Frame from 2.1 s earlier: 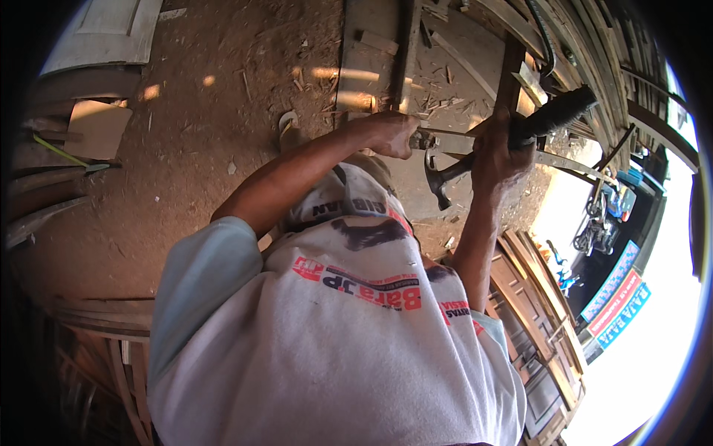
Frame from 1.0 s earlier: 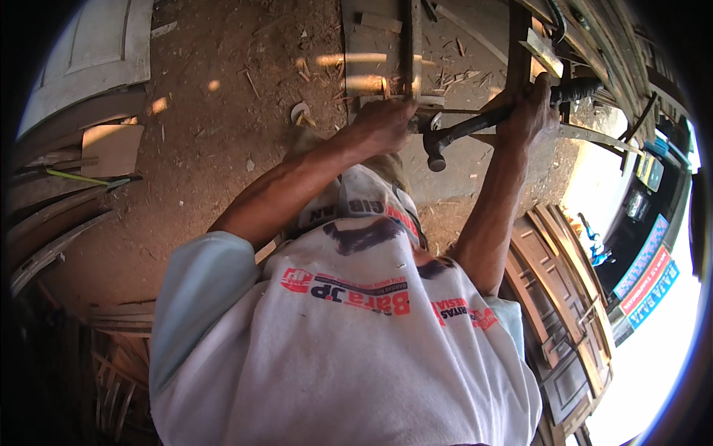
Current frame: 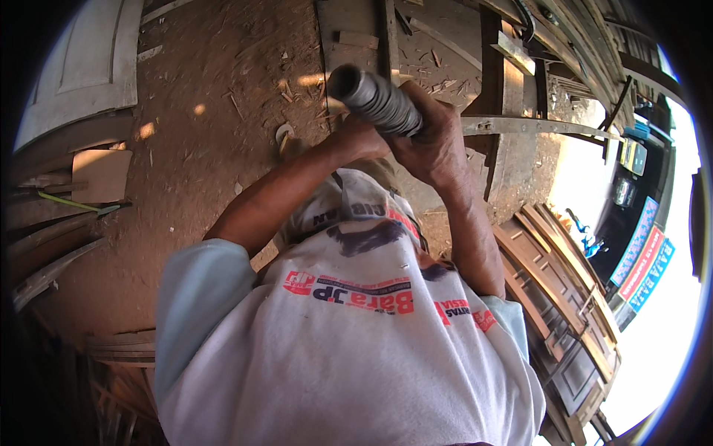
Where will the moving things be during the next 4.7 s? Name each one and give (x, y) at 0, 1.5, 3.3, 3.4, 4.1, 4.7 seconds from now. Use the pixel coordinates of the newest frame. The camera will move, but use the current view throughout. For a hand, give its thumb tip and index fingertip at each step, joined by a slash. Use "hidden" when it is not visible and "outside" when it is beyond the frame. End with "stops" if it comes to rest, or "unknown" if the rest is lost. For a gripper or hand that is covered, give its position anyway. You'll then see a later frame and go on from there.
claw hammer with black handle: (392, 111) (488, 108) (580, 171) (578, 166) outside outside
left hand: (392, 138)/(395, 124) (396, 147)/(395, 117) (382, 151)/(369, 126) (382, 151)/(369, 126) (374, 148)/(356, 123) (373, 149)/(349, 125)
right hand: (378, 120)/(389, 104) (456, 94)/(463, 111) (577, 162)/(575, 154) (575, 157)/(574, 149) (571, 28)/(562, 20) (517, 56)/(512, 56)

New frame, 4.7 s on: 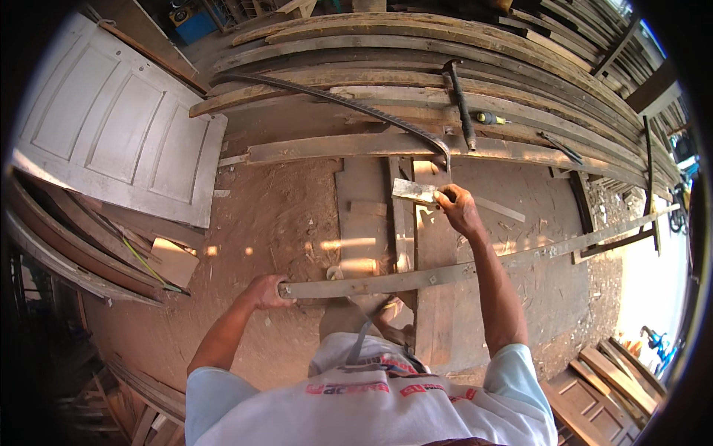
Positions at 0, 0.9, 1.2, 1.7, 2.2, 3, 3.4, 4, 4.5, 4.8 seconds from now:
ribbed steel crowbar: (340, 101) (313, 93) (291, 123) (309, 202) (298, 236) outside (337, 416) (334, 387) (401, 330) (407, 331)
long pale wooden plank: (468, 271) (470, 281) (489, 263) stops
left hand: (292, 305)/(286, 286) (307, 317)/(311, 294) (286, 256)/(294, 250) (294, 156)/(306, 164) (313, 247)/(334, 266) (450, 408)/(454, 386) (418, 380)/(421, 363) (369, 311)/(365, 292) (379, 300)/(375, 276) (400, 307)/(394, 285)
right hand: (436, 193)/(440, 195) (394, 131)/(404, 126) (345, 170)/(362, 168) (340, 285)/(358, 279) (381, 351)/(399, 332) unknown

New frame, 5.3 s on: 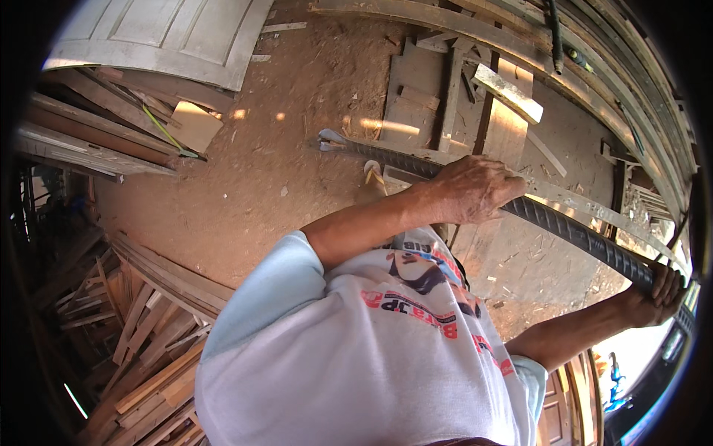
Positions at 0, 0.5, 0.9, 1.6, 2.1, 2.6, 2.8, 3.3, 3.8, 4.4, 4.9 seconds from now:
ribbed steel crowbar: (529, 210) (523, 188) (487, 194) (420, 212) (419, 207) (426, 201) (424, 194) (434, 182) (451, 193) (448, 217) (523, 256)
left hand: (499, 214)/(510, 191) (508, 207)/(510, 181) (500, 212)/(510, 190) (314, 118)/(316, 109) (531, 134)/(541, 94) (454, 228)/(468, 208) (433, 215)/(444, 192) (432, 209)/(440, 194) (393, 150)/(398, 142) (505, 257)/(498, 270) (604, 334)/(603, 329)
right hand: (682, 293)/(668, 305) (670, 252)/(660, 265) (609, 249)/(603, 258) (534, 269)/(532, 269) (531, 267)/(528, 266) (527, 252)/(524, 252) (523, 243)/(521, 244) (518, 247)/(517, 248) (517, 271)/(517, 271) (521, 274)/(521, 275) (546, 274)/(540, 266)

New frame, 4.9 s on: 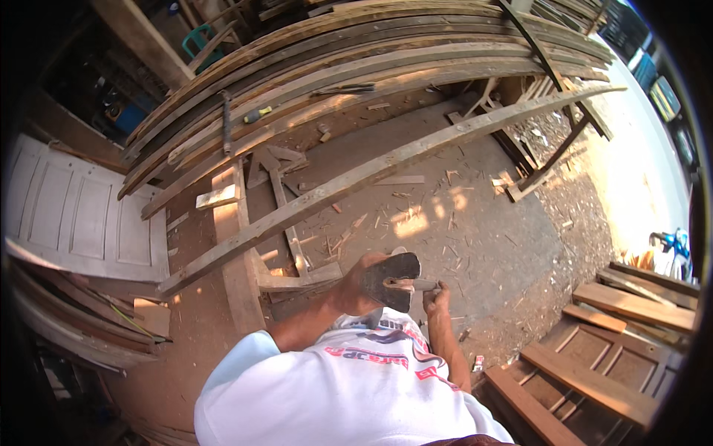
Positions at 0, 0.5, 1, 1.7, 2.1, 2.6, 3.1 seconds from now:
ribbed steel crowbar: (410, 284) (476, 224) (496, 184) (537, 147) (525, 174) stops
short dark board with nails: (537, 50) (537, 50) (537, 50) (537, 50) (537, 50) (551, 40) (528, 34)
left hand: (406, 295)/(403, 291) (523, 202)/(521, 196) (545, 161)/(537, 162) (565, 135)/(557, 136) (555, 172)/(544, 166) (544, 145)/(531, 147) (525, 173)/(507, 181)
right hand: (443, 280)/(435, 279) (518, 296)/(511, 299) (504, 306)/(498, 310) (583, 266)/(578, 271) (565, 256)/(562, 259) (578, 104)/(579, 103) (544, 75)/(549, 68)

